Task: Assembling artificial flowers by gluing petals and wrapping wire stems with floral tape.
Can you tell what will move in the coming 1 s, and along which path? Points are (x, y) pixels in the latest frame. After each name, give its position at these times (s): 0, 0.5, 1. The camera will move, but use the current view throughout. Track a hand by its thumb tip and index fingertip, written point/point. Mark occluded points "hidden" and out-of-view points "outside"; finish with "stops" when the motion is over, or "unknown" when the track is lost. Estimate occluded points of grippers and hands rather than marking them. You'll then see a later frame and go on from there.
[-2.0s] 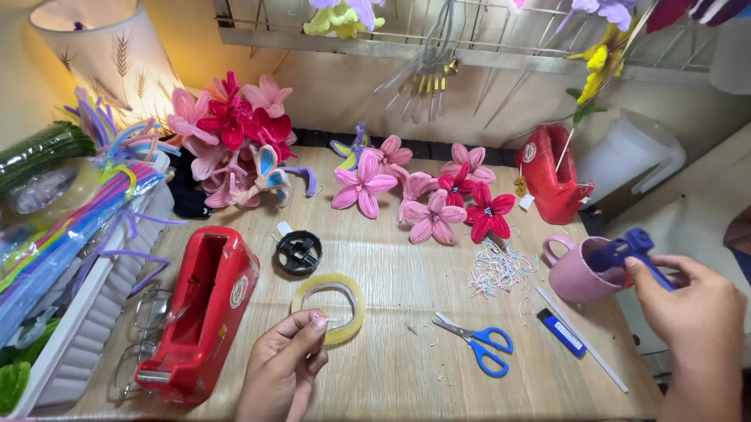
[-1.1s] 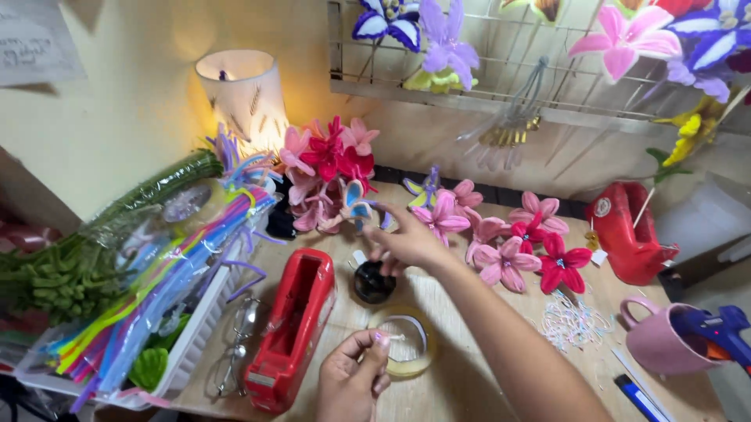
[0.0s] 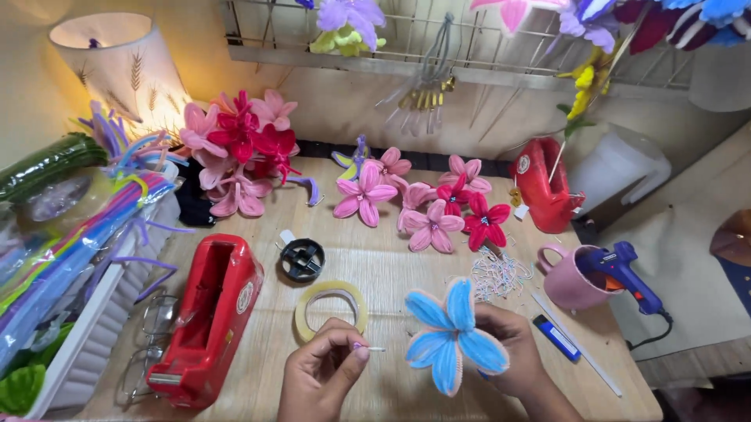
light blue pipe-cleaner flower: (455, 334) (422, 367) (418, 373)
small bunch of pink-tipped stamens: (364, 348) (396, 367) (404, 374)
left hand: (366, 349)/(367, 353) (399, 365)/(404, 366) (410, 372)/(413, 370)
right hand: (456, 341)/(452, 322) (425, 370)/(431, 366) (417, 377)/(416, 364)

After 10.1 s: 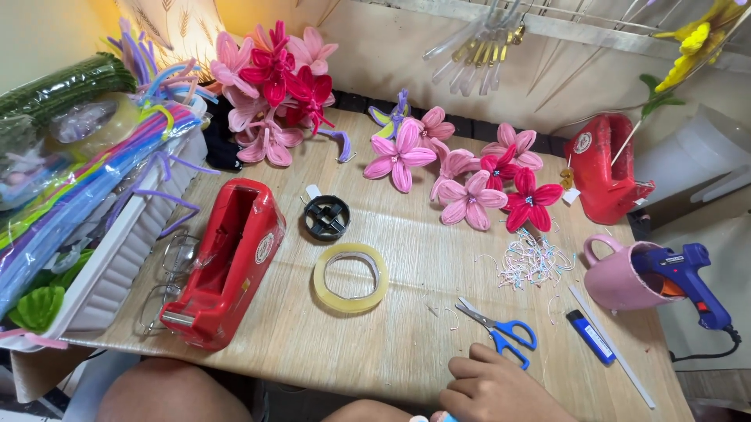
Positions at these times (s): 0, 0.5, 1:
light blue pipe-cleaner flower: (444, 417) (429, 414) (408, 348)
right hand: (424, 407)/(469, 405) (426, 394)/(463, 391) (475, 348)/(476, 318)

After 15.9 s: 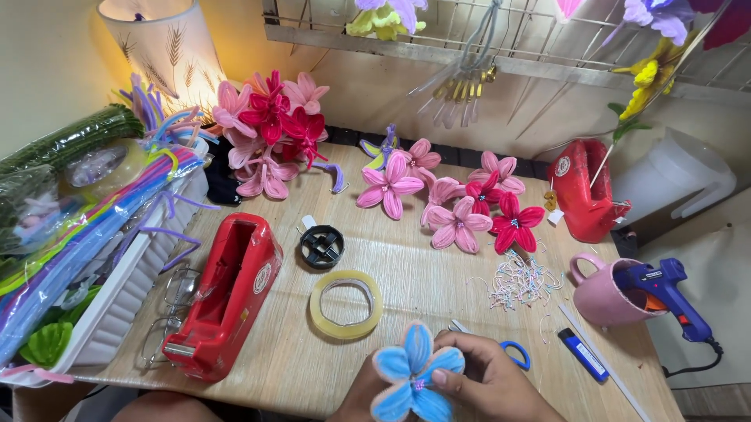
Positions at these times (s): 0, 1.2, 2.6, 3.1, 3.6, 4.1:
light blue pipe-cleaner flower: (417, 381) (441, 364) (409, 204) stops
small bunch of pink-tipped stamens: (419, 384) (443, 366) (409, 206) stops
left hand: (434, 390)/(443, 365) (405, 380)/(421, 390) (420, 364)/(425, 358) (355, 352)/(353, 320) (351, 335)/(355, 322) (348, 321)/(349, 323)
right hand: (432, 372)/(430, 370) (455, 364)/(449, 369) (416, 212)/(436, 194) (429, 337)/(436, 327) (440, 334)/(442, 332) (462, 314)/(462, 308)

